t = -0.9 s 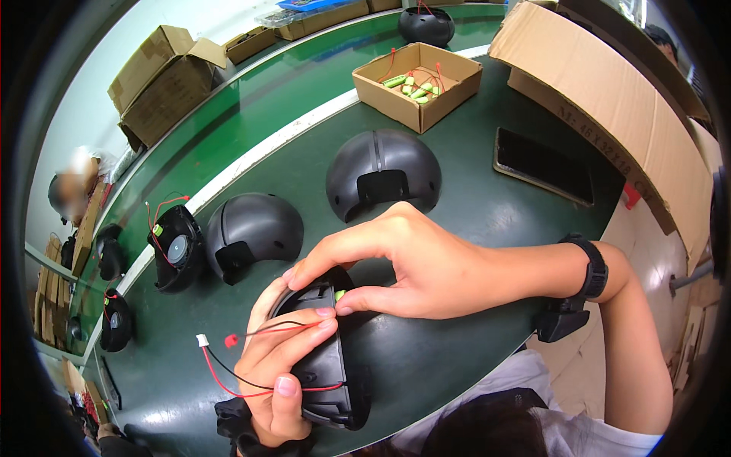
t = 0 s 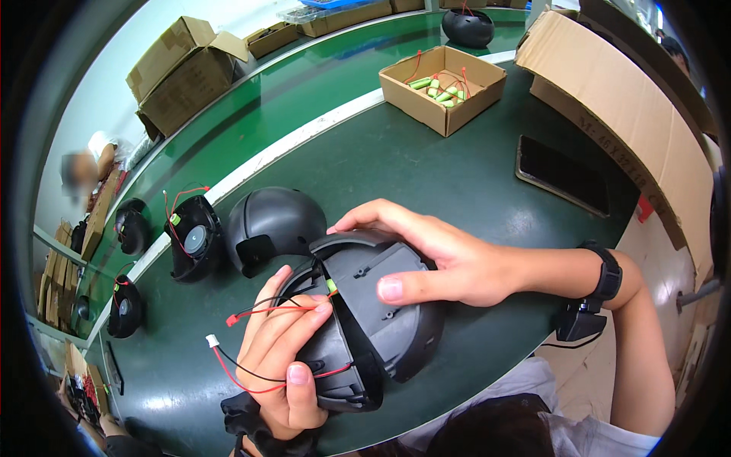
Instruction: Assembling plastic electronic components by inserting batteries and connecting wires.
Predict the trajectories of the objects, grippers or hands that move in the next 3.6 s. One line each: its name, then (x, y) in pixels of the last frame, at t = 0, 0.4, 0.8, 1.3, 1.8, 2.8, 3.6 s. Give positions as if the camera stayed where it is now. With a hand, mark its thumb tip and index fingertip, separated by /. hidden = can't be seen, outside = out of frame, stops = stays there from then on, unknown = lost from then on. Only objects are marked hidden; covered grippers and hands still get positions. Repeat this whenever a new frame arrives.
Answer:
black plastic shell half with battery and wires: (331, 352) (329, 345) (332, 350) (341, 357) (318, 130) (314, 85) (314, 85)
black domed plastic cover half: (388, 306) (399, 334) (403, 345) (415, 344) (370, 121) (344, 75) (344, 75)
black plastic shell half with speaker and wires: (134, 233) (134, 233) (134, 233) (134, 233) (134, 233) (169, 190) (333, 300)
left hand: (306, 362)/(325, 305) (314, 365)/(333, 309) (326, 386)/(348, 330) (332, 403)/(354, 324) (280, 390)/(282, 315) (370, 343)/(348, 359) (321, 350)/(286, 275)
right hand: (373, 291)/(354, 239) (374, 318)/(347, 242) (374, 320)/(331, 272) (362, 279)/(327, 285) (357, 48)/(333, 76) (205, 159)/(179, 165) (385, 353)/(392, 332)

